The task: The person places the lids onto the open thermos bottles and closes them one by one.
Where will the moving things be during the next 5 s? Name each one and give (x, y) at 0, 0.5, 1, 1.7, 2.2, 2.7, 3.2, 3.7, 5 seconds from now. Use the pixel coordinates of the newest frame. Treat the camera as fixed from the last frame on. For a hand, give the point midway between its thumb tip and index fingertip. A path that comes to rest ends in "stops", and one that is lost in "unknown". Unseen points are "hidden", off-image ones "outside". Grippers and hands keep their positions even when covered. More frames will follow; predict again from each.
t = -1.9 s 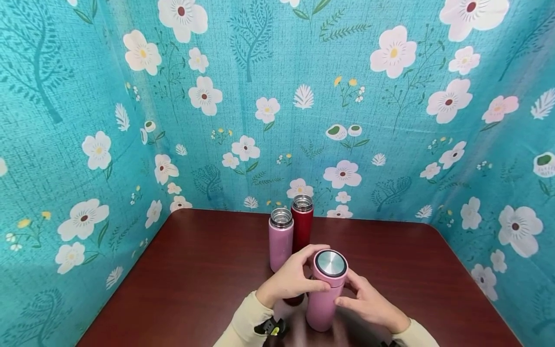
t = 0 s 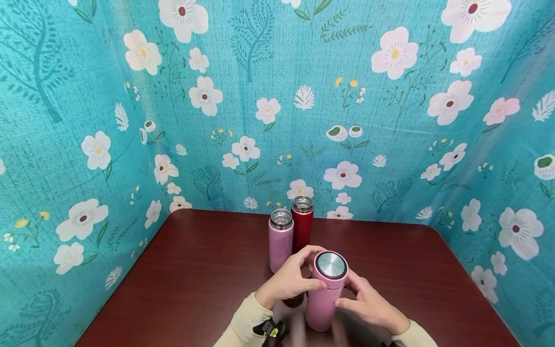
pink thermos bottle: (323, 303) (324, 303) (323, 302) (326, 303) (342, 299) (370, 276) (383, 253) (387, 245) (389, 244)
pink lid with silver top: (330, 270) (332, 270) (331, 269) (332, 271) (353, 264) (384, 243) (399, 226) (401, 219) (401, 216)
left hand: (332, 268) (333, 268) (332, 266) (320, 268) (294, 285) (274, 281) (267, 275) (267, 269) (268, 256)
right hand: (336, 284) (337, 284) (336, 283) (332, 286) (349, 285) (378, 262) (394, 242) (400, 235) (403, 235)

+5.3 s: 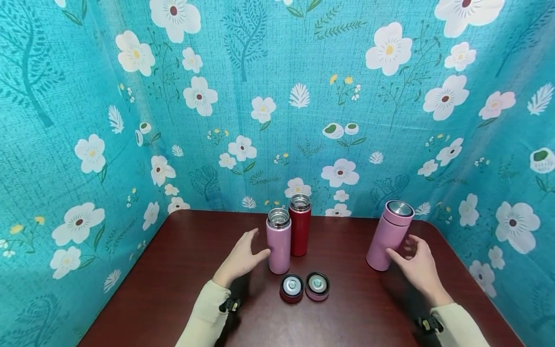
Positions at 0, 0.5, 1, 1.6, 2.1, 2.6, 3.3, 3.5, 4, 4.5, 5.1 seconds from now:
pink thermos bottle: (278, 241) (278, 241) (278, 241) (278, 240) (279, 240) (279, 240) (276, 242) (273, 245) (263, 258) (269, 265) (293, 276)
pink lid with silver top: (317, 286) (317, 286) (317, 286) (317, 286) (318, 286) (318, 286) (322, 284) (325, 282) (337, 278) (342, 271) (345, 261)
left hand: (268, 240) (274, 232) (279, 225) (283, 224) (285, 224) (286, 225) (282, 226) (279, 229) (271, 239) (279, 246) (306, 259)
right hand: (405, 243) (382, 272) (356, 285) (334, 285) (326, 285) (323, 288) (325, 285) (328, 284) (340, 280) (345, 272) (348, 261)

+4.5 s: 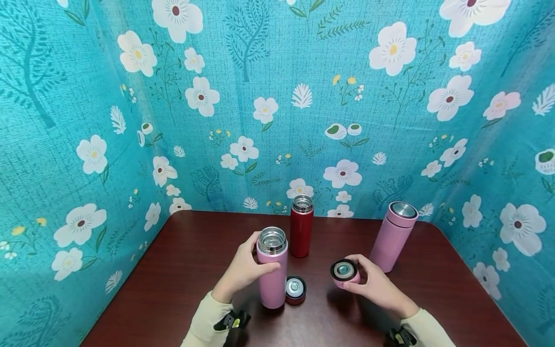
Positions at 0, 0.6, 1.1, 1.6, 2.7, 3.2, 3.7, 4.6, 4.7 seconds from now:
pink thermos bottle: (272, 268) (297, 279) (313, 288) (317, 290) (316, 289) (316, 290) (316, 290) (316, 294) (316, 294)
pink lid with silver top: (345, 273) (349, 263) (356, 259) (359, 258) (356, 257) (354, 255) (348, 255) (326, 257) (326, 257)
left hand: (281, 248) (309, 261) (325, 273) (330, 276) (330, 274) (329, 274) (325, 275) (322, 280) (322, 280)
right hand: (348, 274) (351, 263) (359, 258) (362, 258) (356, 255) (356, 252) (350, 253) (330, 255) (330, 255)

